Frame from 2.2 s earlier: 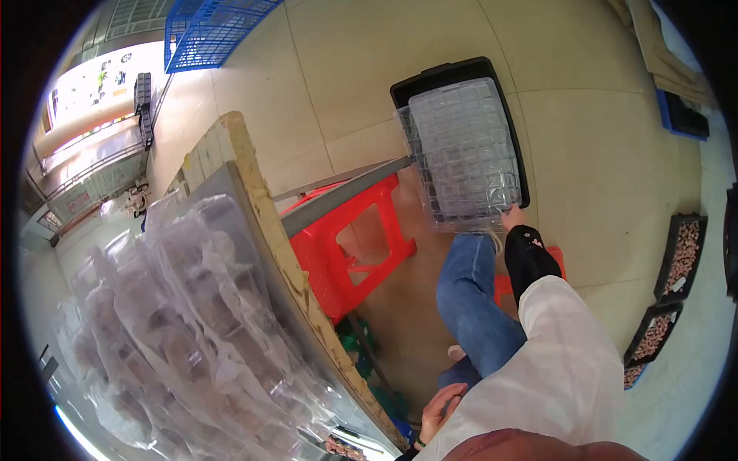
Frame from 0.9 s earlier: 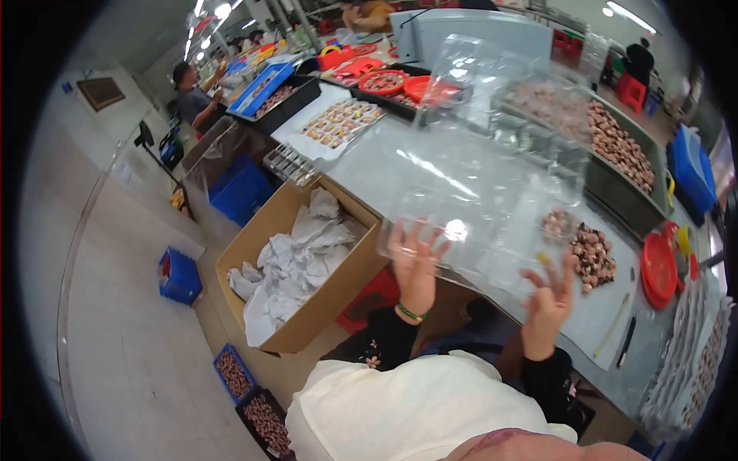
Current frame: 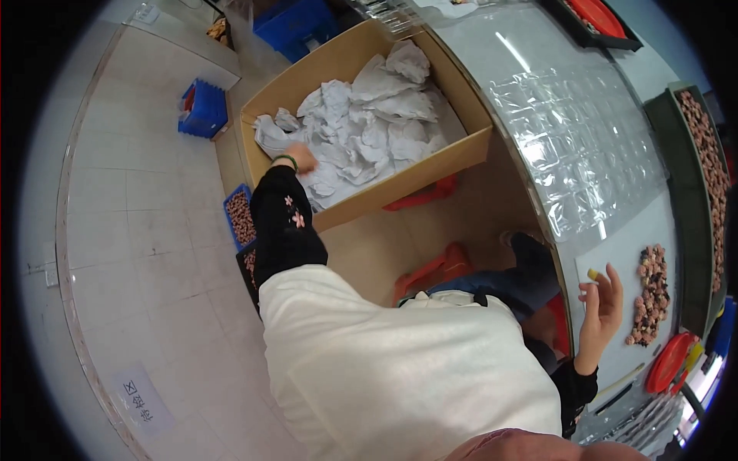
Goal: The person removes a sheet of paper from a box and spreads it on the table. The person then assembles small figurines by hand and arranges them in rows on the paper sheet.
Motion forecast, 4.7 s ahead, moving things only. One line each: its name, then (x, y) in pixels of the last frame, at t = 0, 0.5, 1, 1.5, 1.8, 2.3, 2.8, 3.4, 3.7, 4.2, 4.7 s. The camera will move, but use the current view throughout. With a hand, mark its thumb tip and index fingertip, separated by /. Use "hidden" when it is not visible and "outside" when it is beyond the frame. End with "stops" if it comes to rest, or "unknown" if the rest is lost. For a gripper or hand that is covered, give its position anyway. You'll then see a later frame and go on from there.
large white paper sheet: hidden (293, 178) (307, 167) (313, 174) (328, 145) (327, 93) (352, 65) (345, 5) (444, 54) (566, 121) (578, 134)
left hand: (318, 164)/(312, 167) (320, 213)/(320, 210) (313, 193)/(311, 190) (322, 182)/(316, 177) (288, 146)/(296, 138) (247, 63)/(254, 56) (217, 38)/outside (87, 85)/(80, 83) (213, 169)/(207, 156) (518, 209)/(549, 194) (588, 222)/(610, 187)
right hand: (596, 287)/(613, 264) (575, 281)/(579, 265) (563, 279)/(568, 263) (561, 281)/(564, 265) (558, 278)/(561, 261) (534, 243)/(533, 223) (502, 105)/(508, 19) unknown

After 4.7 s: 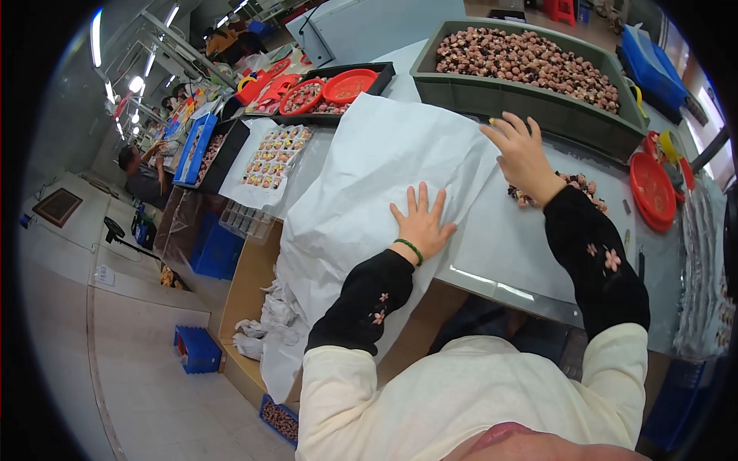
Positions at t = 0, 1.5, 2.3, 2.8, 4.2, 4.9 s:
large white paper sheet: (369, 202) (396, 196) stops
small pink and black figurine: hidden hidden (531, 233) (545, 244) stops
black craft knife: (641, 267) (641, 267) (641, 267) (641, 267) (577, 265) (579, 264)
left hand: (451, 228)/(439, 191) (435, 200)/(426, 171) (521, 224)/(529, 221) (537, 236)/(546, 233) (542, 249)/(543, 238) (542, 252)/(543, 241)
right hand: (510, 156)/(488, 130) (581, 263)/(581, 249) (527, 240)/(531, 223) (563, 254)/(568, 239) (561, 255)/(564, 247) (556, 252)/(561, 248)

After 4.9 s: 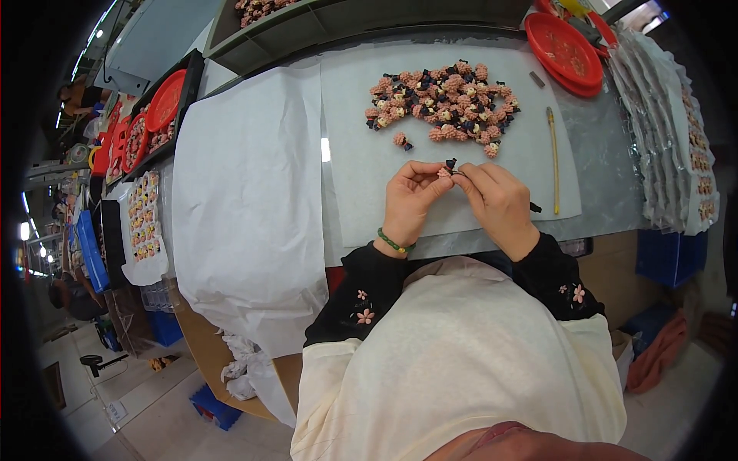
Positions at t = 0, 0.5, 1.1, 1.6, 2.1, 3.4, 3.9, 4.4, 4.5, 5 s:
black craft knife: (498, 191) (499, 192) (499, 193) (499, 193) (500, 194) (586, 161) stops
small red and gray sandpaper piece: (536, 80) (536, 80) (536, 80) (536, 80) (536, 80) (518, 88) (458, 162) (449, 165) (451, 167) (453, 170)

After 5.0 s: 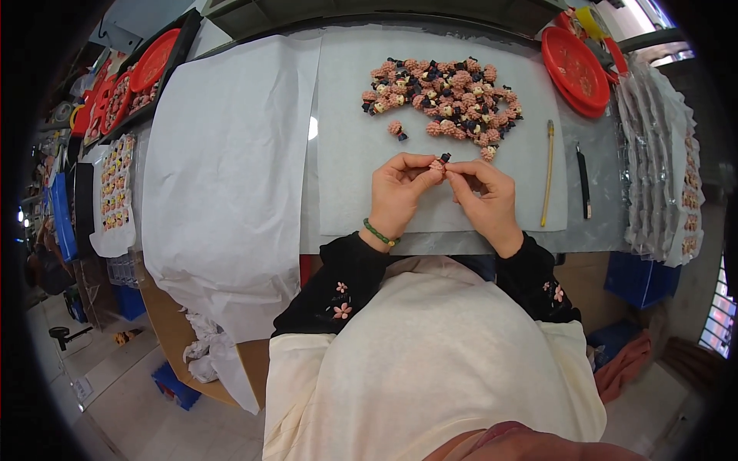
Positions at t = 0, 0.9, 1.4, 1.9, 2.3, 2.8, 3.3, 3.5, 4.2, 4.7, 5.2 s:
small pink and black figurine: (439, 164) (436, 162) (441, 165) (441, 170) (443, 175) (442, 176) (440, 165) (441, 166) (450, 172) (447, 170) (454, 175)
small red and gray sandpaper piece: (446, 168) (452, 161) (450, 162) (447, 169) (441, 167) (440, 169) (537, 80) (537, 83) (536, 91) stops
left hand: (435, 172)/(432, 159) (429, 165)/(438, 147) (442, 178)/(443, 153) (445, 184)/(445, 158) (448, 187)/(445, 159) (448, 189)/(446, 162) (440, 181)/(435, 148) (438, 183)/(436, 151) (436, 174)/(440, 159) (435, 171)/(438, 159) (442, 176)/(451, 159)
right hand: (455, 176)/(451, 168) (463, 165)/(459, 152) (461, 165)/(456, 157) (457, 173)/(454, 164) (455, 172)/(451, 162) (456, 175)/(452, 166) (541, 86)/(545, 81) (535, 86)/(537, 80) (458, 181)/(458, 166) (457, 182)/(457, 167) (460, 194)/(467, 178)

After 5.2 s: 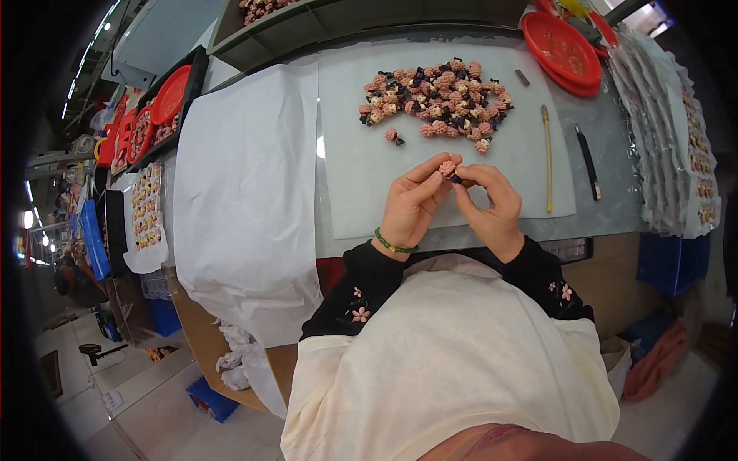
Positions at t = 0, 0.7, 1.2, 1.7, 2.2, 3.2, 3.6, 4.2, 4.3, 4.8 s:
small pink and black figurine: (450, 171) (433, 183) (442, 172) (437, 163) (442, 167) (443, 168) (442, 163) stops
small pink and black figurine: (482, 144) (467, 172) (460, 170) (476, 167) (476, 167) (476, 167) (476, 167) (476, 167) (477, 166) (471, 163)
thin bamboo stick tool: (549, 159) (549, 159) (549, 159) (552, 160) (560, 167) (511, 124) (536, 145) (548, 156) stops
left hand: (438, 173)/(446, 156) (425, 159)/(444, 153) (439, 167)/(443, 154) (446, 178)/(437, 146) (449, 180)/(442, 153) (450, 180)/(443, 155) (443, 177)/(440, 149) (441, 177)/(437, 146) stops
right hand: (458, 188)/(461, 171) (463, 176)/(471, 162) (469, 176)/(468, 164) (552, 137)/(553, 118) (521, 131)/(509, 117) (473, 144)/(467, 145) (493, 146)/(489, 143) (506, 157)/(500, 133) (482, 170)/(478, 148) (471, 169)/(470, 151)

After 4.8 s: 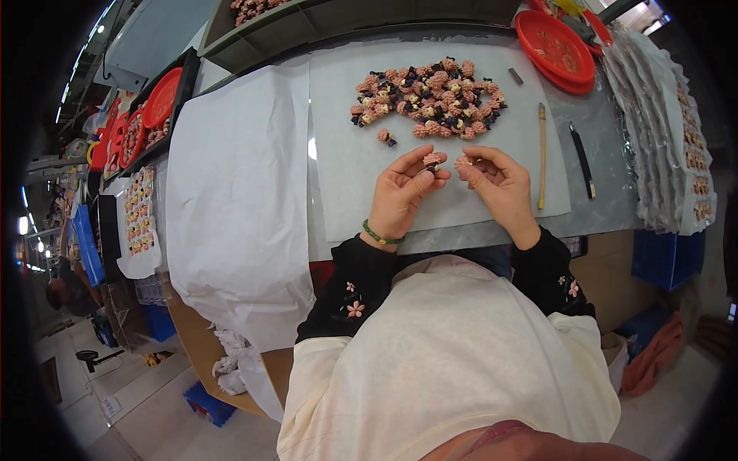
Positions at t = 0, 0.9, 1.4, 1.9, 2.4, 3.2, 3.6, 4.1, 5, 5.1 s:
large white paper sheet: (239, 201) (239, 201) (239, 201) (239, 201) (234, 224) (223, 226) (236, 213) (231, 216) (273, 163) (273, 163)
small pink and black figurine: (432, 163) (432, 183) hidden hidden hidden hidden hidden hidden hidden hidden
small pink and black figurine: (465, 163) (447, 174) (448, 186) (438, 169) hidden hidden hidden hidden hidden hidden
left hand: (430, 174)/(430, 146) (427, 173)/(441, 159) (431, 166)/(438, 148) (444, 186)/(433, 147) (233, 203)/(217, 187) (193, 164)/(181, 153) (209, 132)/(202, 130) (205, 138)/(198, 138) (209, 131)/(188, 131) (208, 129)/(186, 128)
right hand: (465, 169)/(464, 150) (454, 185)/(461, 157) (454, 177)/(454, 165) (452, 155)/(448, 157) (334, 222)/(317, 212) (339, 234)/(334, 226) (344, 228)/(337, 220) (346, 223)/(338, 215) (539, 207)/(418, 134) (598, 234)/(443, 133)

